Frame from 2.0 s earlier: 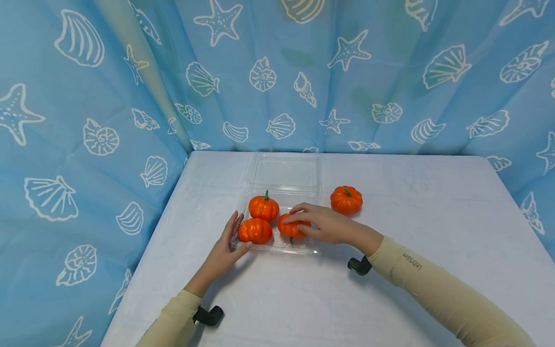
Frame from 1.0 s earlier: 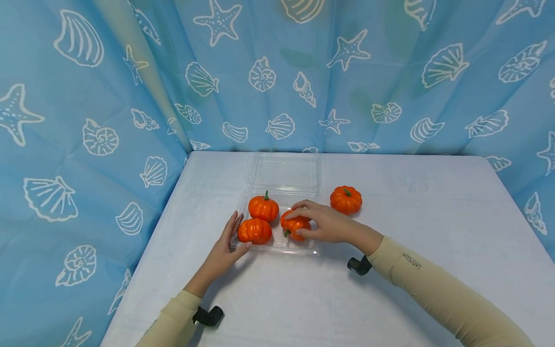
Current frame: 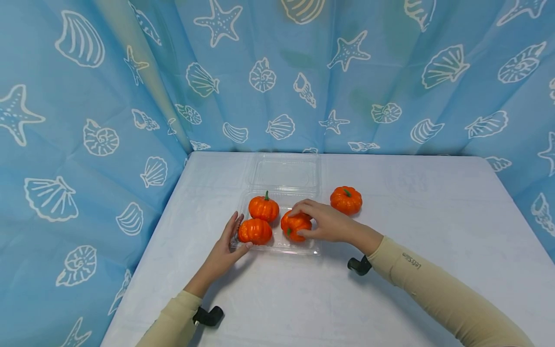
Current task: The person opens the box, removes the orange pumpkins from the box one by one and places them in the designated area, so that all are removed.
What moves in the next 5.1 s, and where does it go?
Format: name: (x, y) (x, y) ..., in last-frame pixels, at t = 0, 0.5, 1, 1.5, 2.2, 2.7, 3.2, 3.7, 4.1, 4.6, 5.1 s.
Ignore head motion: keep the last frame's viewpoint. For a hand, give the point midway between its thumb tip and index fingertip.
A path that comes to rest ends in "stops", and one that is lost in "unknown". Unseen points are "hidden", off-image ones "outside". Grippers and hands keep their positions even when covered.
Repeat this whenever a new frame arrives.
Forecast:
small orange pumpkin: (296, 226) (296, 225) (295, 224) (297, 218) (305, 212) (316, 205) (332, 201) (357, 195) (372, 194) (380, 198) (373, 201)
right hand: (298, 224) (298, 224) (299, 221) (303, 216) (312, 209) (323, 202) (341, 196) (364, 191) (379, 190) (387, 193) (381, 195)

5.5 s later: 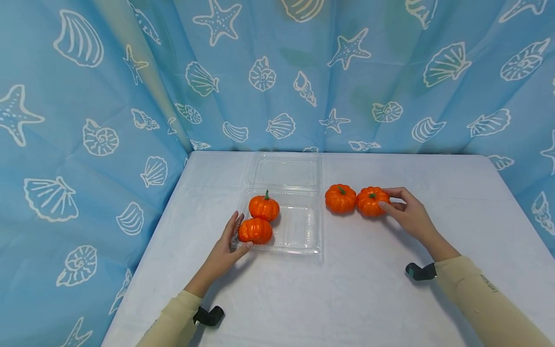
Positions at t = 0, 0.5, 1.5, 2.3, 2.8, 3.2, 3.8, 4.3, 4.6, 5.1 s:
right hand: (381, 196) (386, 196) (388, 195) (374, 185) (350, 186) (329, 189) (307, 188) (289, 189) (282, 193) (271, 199)

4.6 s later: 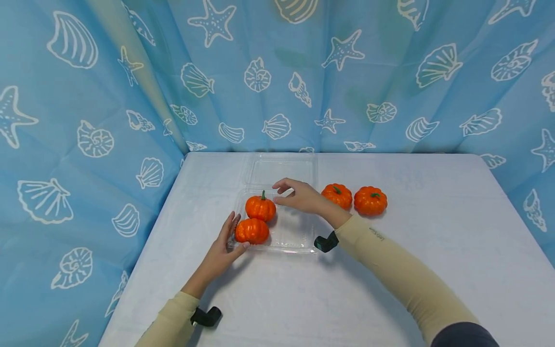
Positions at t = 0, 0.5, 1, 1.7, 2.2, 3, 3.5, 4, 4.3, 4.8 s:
small orange pumpkin: (260, 208) (260, 208) (260, 209) (267, 210) (278, 211) (276, 212) (279, 212) (284, 208) (289, 207) (299, 204)
right hand: (278, 193) (267, 199) (264, 203) (272, 206) (283, 208) (281, 210) (282, 212) (287, 210) (293, 209) (304, 206)

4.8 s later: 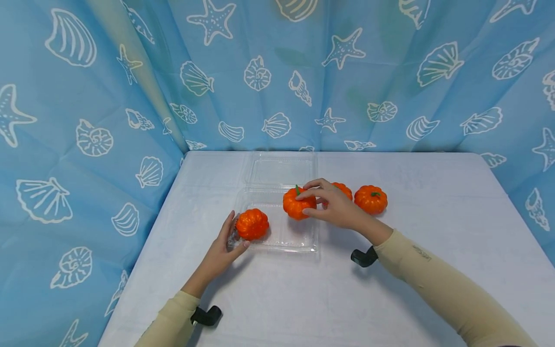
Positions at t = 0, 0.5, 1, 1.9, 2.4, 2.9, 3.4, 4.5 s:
small orange pumpkin: (299, 203) (311, 206) (329, 209) (339, 223) stops
right hand: (304, 206) (316, 208) (331, 212) (341, 224) (341, 225) (341, 226) (342, 223) (305, 199)

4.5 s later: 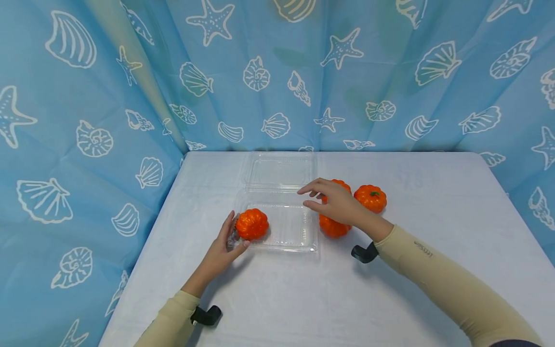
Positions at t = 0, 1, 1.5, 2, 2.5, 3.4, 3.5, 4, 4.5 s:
small orange pumpkin: (252, 224) (252, 224) (252, 225) (256, 228) (261, 229) (283, 217) stops
right hand: (305, 198) (265, 200) (254, 211) (257, 218) (262, 221) (284, 215) stops

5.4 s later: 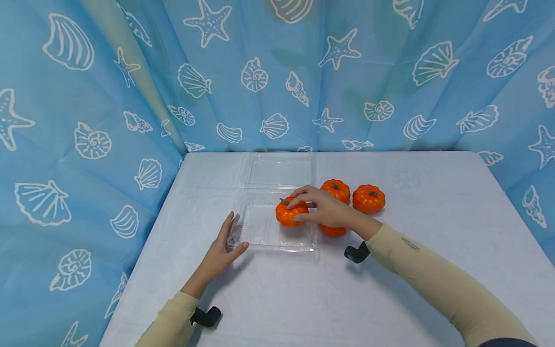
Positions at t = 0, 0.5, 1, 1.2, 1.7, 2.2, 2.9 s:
small orange pumpkin: (291, 213) (303, 207) (319, 205) (327, 204) (346, 202) (368, 212) (370, 218)
right hand: (295, 212) (306, 209) (324, 207) (331, 205) (351, 204) (371, 215) (371, 218)

